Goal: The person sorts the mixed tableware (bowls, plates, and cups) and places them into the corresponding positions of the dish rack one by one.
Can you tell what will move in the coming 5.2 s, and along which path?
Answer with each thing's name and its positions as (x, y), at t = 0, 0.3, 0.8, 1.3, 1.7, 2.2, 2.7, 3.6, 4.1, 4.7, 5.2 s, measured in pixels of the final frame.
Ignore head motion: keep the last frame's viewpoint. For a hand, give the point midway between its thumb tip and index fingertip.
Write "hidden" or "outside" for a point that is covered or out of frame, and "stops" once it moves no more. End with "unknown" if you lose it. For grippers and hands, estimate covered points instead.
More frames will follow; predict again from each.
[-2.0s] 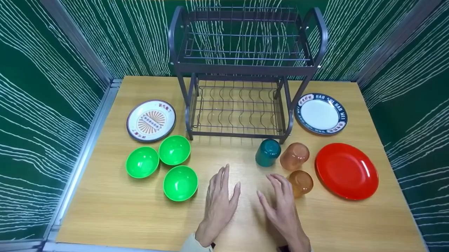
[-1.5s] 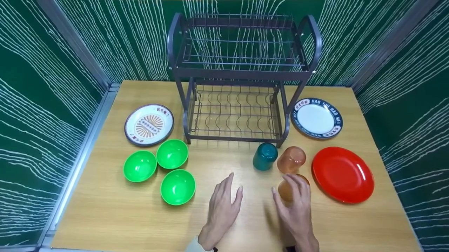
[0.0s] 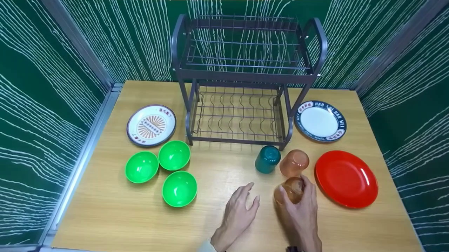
amber translucent cup: (290, 191) (283, 191) (271, 189) (264, 186) (260, 184) (254, 181) (246, 167) (234, 131) (227, 117) (219, 104) (214, 92)
left hand: (265, 188) (271, 191) (270, 188) (269, 186) (267, 183) (264, 179) (257, 165) (244, 131) (237, 115) (229, 102) (223, 90)
right hand: (300, 180) (293, 180) (281, 176) (272, 174) (265, 174) (260, 171) (265, 170) (274, 179) (283, 182) (295, 183) (303, 184)

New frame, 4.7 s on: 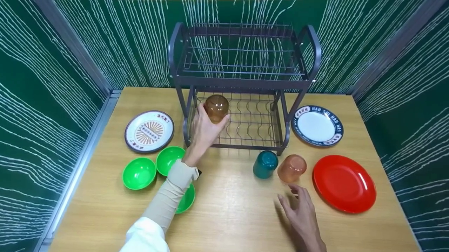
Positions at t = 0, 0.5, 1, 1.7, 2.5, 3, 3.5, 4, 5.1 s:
amber translucent cup: (216, 109) (211, 97) (211, 87) (213, 78) (212, 84) (215, 87) (214, 90) stops
left hand: (226, 107) (220, 96) (221, 82) (220, 76) (219, 81) (220, 84) (219, 86) (219, 89) (221, 79)
right hand: (293, 188) (301, 189) (301, 189) (313, 175) (313, 167) (308, 163) (303, 159) (300, 157) (298, 160)

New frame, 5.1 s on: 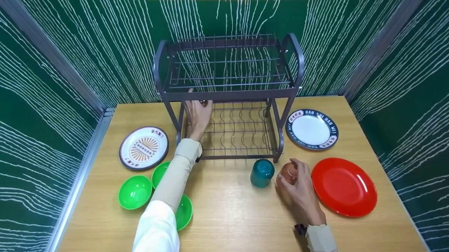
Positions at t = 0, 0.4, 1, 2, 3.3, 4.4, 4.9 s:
pink translucent cup: (289, 175) (290, 179) (292, 187) (284, 196) (274, 193) (263, 192) (259, 189)
left hand: (211, 91) (217, 98) (232, 117) (245, 152) (273, 191) (274, 190) (271, 185)
right hand: (294, 166) (297, 169) (299, 176) (290, 186) (280, 183) (264, 184) (267, 180)

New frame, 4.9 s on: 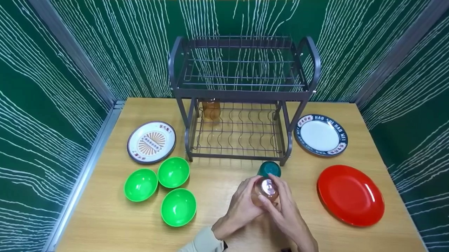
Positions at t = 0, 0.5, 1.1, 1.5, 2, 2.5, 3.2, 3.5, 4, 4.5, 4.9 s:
pink translucent cup: (265, 191) (255, 178) (246, 157) (243, 146) (239, 134) (239, 124) (237, 114) (236, 111) (236, 105) stops
left hand: (277, 189) (269, 175) (259, 154) (255, 143) (253, 131) (251, 121) (249, 111) (248, 107) (247, 98) stops
right hand: (274, 183) (284, 181) (284, 183) (287, 179) (285, 174) (282, 171) (278, 169) stops

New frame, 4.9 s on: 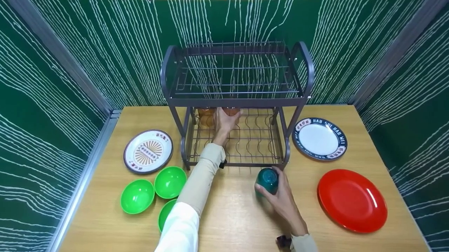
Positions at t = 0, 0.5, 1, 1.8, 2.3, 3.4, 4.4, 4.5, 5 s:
teal translucent cup: (267, 181) (267, 182) (267, 182) (267, 182) (267, 183) (271, 187) (268, 161) (268, 158) (262, 142)
left hand: (242, 105) (242, 106) (243, 105) (246, 103) (244, 102) (251, 128) (254, 166) (255, 169) (260, 190)
right hand: (275, 175) (275, 175) (274, 175) (274, 176) (274, 176) (278, 178) (275, 154) (274, 150) (269, 134)

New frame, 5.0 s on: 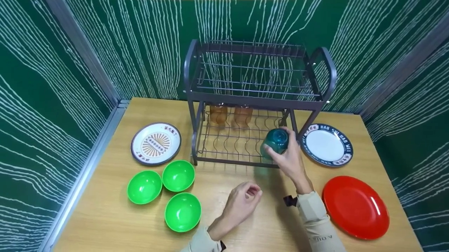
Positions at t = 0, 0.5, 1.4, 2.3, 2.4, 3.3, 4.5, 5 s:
teal translucent cup: (275, 143) (273, 129) (269, 115) (272, 109) (272, 109) (267, 113) (267, 118) (267, 118)
left hand: (270, 190) (274, 206) (273, 216) (267, 218) (267, 218) (264, 218) (263, 219) (259, 216)
right hand: (282, 136) (282, 121) (279, 101) (286, 98) (285, 99) (278, 102) (278, 102) (276, 119)

